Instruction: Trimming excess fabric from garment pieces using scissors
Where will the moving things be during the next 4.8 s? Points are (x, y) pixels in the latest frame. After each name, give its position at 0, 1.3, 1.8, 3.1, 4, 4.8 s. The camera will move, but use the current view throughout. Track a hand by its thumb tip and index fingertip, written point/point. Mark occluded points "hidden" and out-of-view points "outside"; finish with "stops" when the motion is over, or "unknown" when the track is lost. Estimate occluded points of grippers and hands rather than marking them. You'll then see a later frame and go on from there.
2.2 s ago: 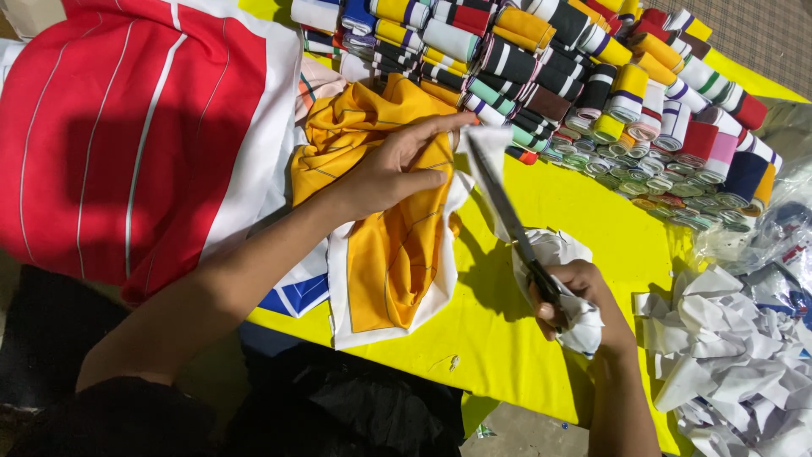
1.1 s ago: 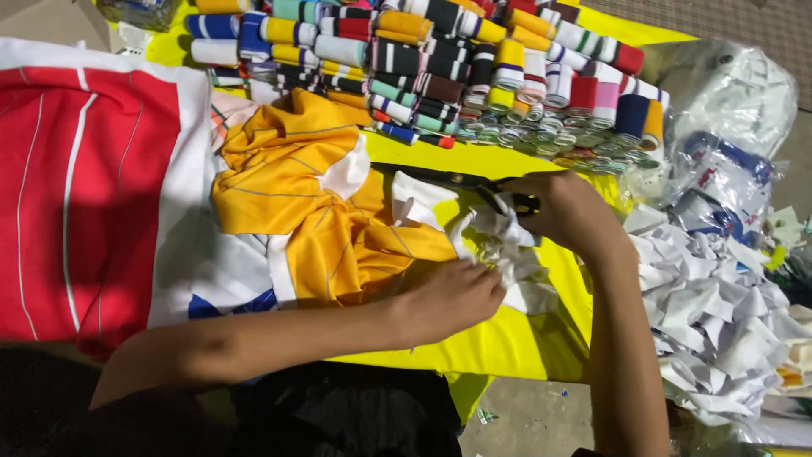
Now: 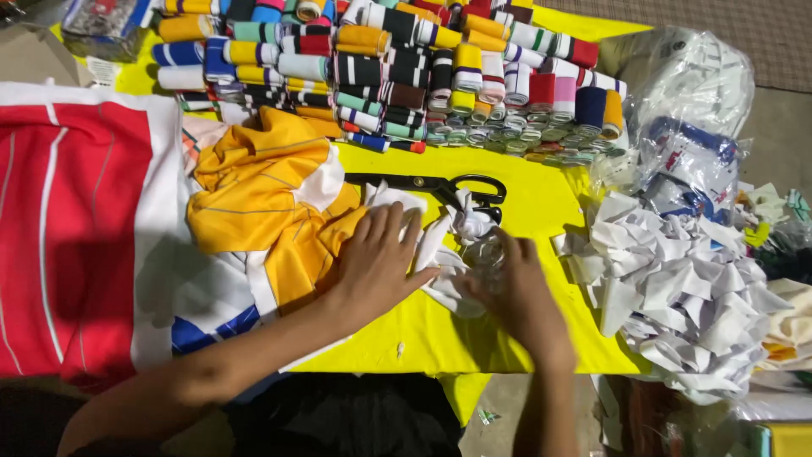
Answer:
yellow pinstriped fabric with white edges: (279, 209) (279, 209) (279, 209) (279, 209) (338, 240) (357, 230)
bunch of white fabric trimmings: (447, 260) (454, 249) (552, 262) (701, 282) hidden hidden
left hand: (436, 271)/(415, 218) (453, 247)/(461, 236) (536, 256)/(550, 241) (647, 292)/(708, 256) (352, 223)/(334, 191) (289, 207)/(320, 185)
right hand: (468, 286)/(496, 229) (447, 275)/(467, 239) (568, 295)/(576, 280) (718, 308)/(752, 302) (411, 288)/(423, 262) (452, 219)/(447, 216)

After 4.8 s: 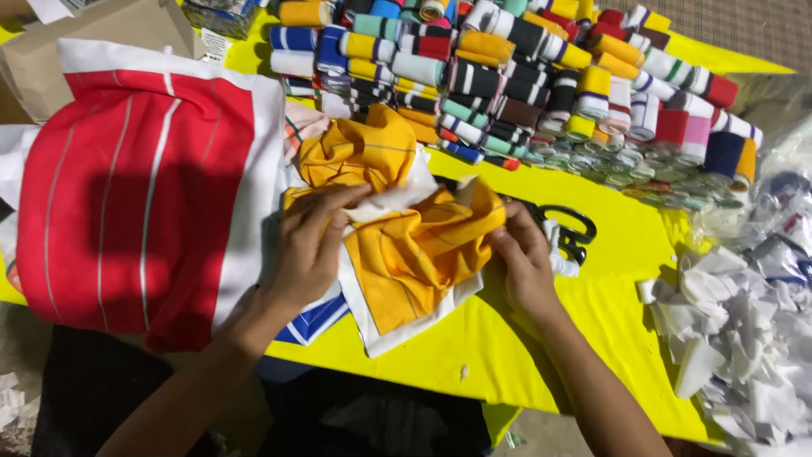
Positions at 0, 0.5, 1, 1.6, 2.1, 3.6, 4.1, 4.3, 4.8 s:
yellow pinstriped fabric with white edges: (396, 231) (387, 205) (426, 223) (410, 227) (426, 224) (407, 214) (411, 220) (412, 221) (419, 219)
left hand: (334, 208)/(368, 187) (425, 269)/(478, 231) (423, 203)/(438, 157) (401, 185)/(398, 204) (428, 220)/(406, 214) (393, 164)/(352, 111) (429, 219)/(429, 213) (416, 198)/(423, 185) (445, 261)/(416, 240)
right hand: (498, 231)/(493, 226) (460, 238)/(446, 226) (540, 232)/(511, 206) (497, 198)/(494, 194) (522, 213)/(520, 193) (509, 192)/(521, 187) (501, 211)/(517, 182) (469, 226)/(485, 222) (499, 204)/(490, 225)

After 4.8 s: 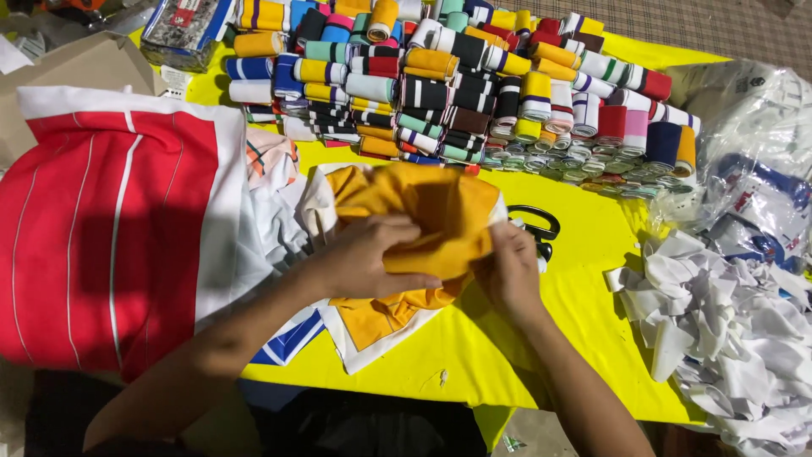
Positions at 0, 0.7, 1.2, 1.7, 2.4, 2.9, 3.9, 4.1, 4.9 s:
left hand: (436, 281)/(409, 261) (425, 258)/(411, 233) (438, 225)/(418, 244) (428, 242)/(427, 246) (456, 287)/(457, 257) (387, 201)/(393, 199) (375, 191)/(408, 161) (415, 228)/(433, 202) (457, 315)/(449, 314)
right hand: (488, 224)/(481, 245) (498, 227)/(483, 238) (439, 243)/(446, 244) (482, 229)/(474, 217) (470, 241)/(471, 235) (427, 256)/(443, 237) (453, 244)/(448, 249) (472, 231)/(455, 244) (516, 207)/(492, 211)

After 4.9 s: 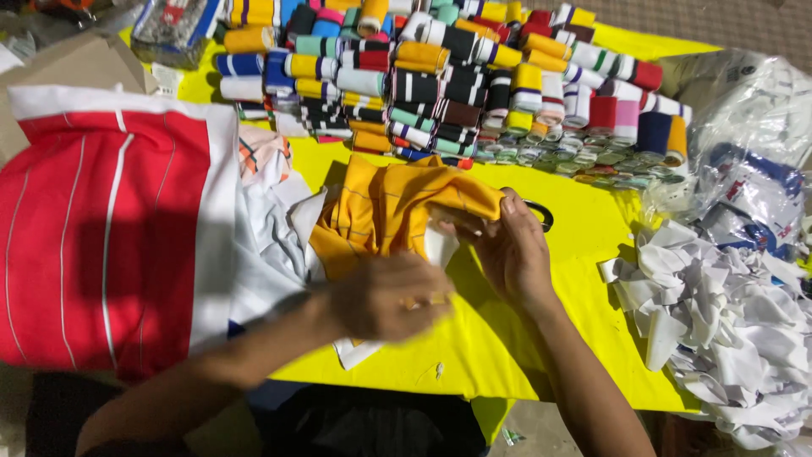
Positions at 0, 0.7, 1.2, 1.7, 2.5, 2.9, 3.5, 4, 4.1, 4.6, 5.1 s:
yellow pinstriped fabric with white edges: (393, 226) (366, 209) (382, 243) (358, 247) (338, 210) (358, 211) (350, 207) (361, 244) (382, 278) (409, 209) (401, 226)
left hand: (450, 309)/(443, 308) (282, 214)/(277, 225) (361, 264)/(356, 241) (389, 302)/(371, 250) (390, 280)/(397, 252) (432, 353)/(401, 293) (433, 317)/(414, 253) (403, 384)/(410, 388) outside/(442, 445) (330, 150)/(312, 162) (432, 284)/(468, 242)
right hand: (507, 201)/(483, 204) (495, 207)/(480, 219) (474, 341)/(485, 352) (403, 215)/(417, 205) (420, 249)/(429, 266) (449, 214)/(439, 218) (450, 252)/(443, 256) (420, 253)/(439, 170) (409, 251)/(396, 206) (523, 247)/(563, 267) (457, 279)/(468, 253)

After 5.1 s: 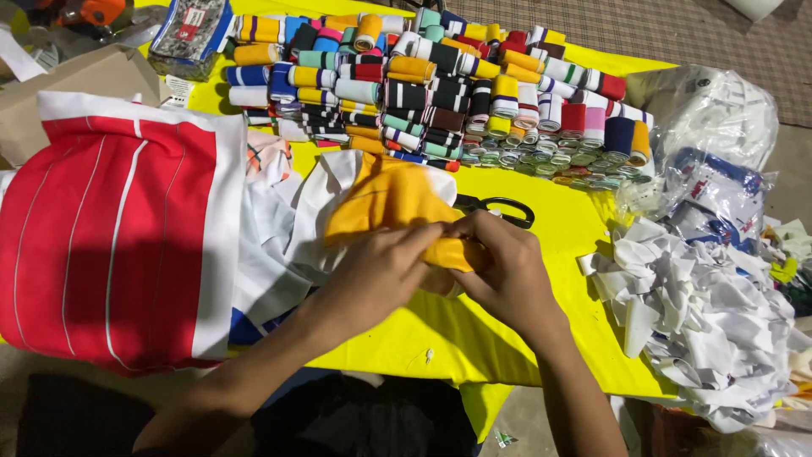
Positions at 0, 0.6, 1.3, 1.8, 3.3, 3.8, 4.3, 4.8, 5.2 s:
yellow pinstriped fabric with white edges: (391, 213) (411, 215) (427, 219) (391, 223) (412, 246) (425, 259) (425, 251) (422, 245) (410, 243)
left hand: (420, 267)/(451, 227) (386, 215)/(401, 170) (356, 187)/(401, 177) (457, 252)/(471, 242) (398, 255)/(380, 223) (407, 229)/(409, 188) (395, 250)/(374, 242) (423, 239)/(418, 193) (418, 258)/(421, 208)
right hand: (442, 260)/(451, 235) (475, 236)/(492, 235) (500, 237)/(516, 220) (456, 273)/(474, 222) (477, 255)/(479, 235) (455, 318)/(449, 302) (494, 244)/(519, 252) (456, 320)/(453, 325) (461, 287)/(459, 232)

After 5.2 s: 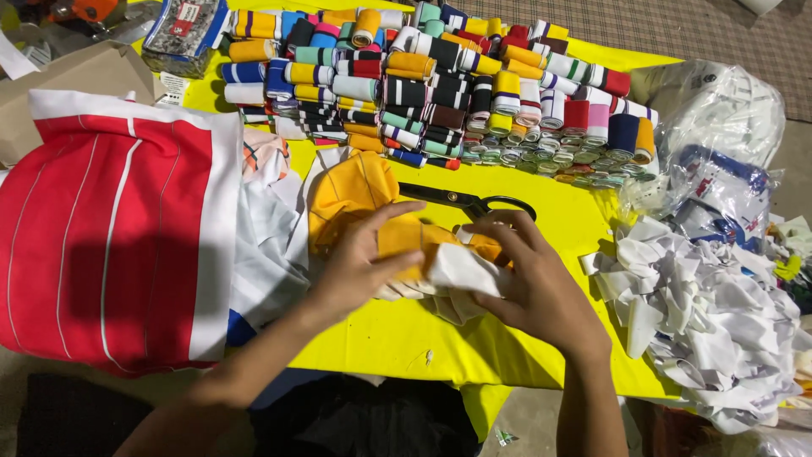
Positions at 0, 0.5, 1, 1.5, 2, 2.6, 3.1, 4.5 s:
black tailor's scissors: (467, 202) (467, 202) (476, 198) (477, 220) (493, 268) (507, 292) (515, 291) (470, 201)
yellow pinstriped fabric with white edges: (412, 244) (388, 226) (399, 178) (399, 187) (400, 191) (415, 188) (389, 195) (397, 201)
left hand: (421, 259)/(423, 208) (391, 249)/(385, 189) (388, 219)/(382, 179) (382, 226)/(388, 188) (376, 222)/(369, 196) (387, 217)/(381, 189) (342, 185)/(328, 155) (408, 202)/(410, 188)
right hand: (464, 289)/(462, 233) (461, 269)/(458, 261) (486, 232)/(491, 192) (506, 266)/(507, 235) (501, 297)/(501, 287) (551, 359)/(517, 336) (579, 338)/(529, 330) (500, 257)/(473, 241)

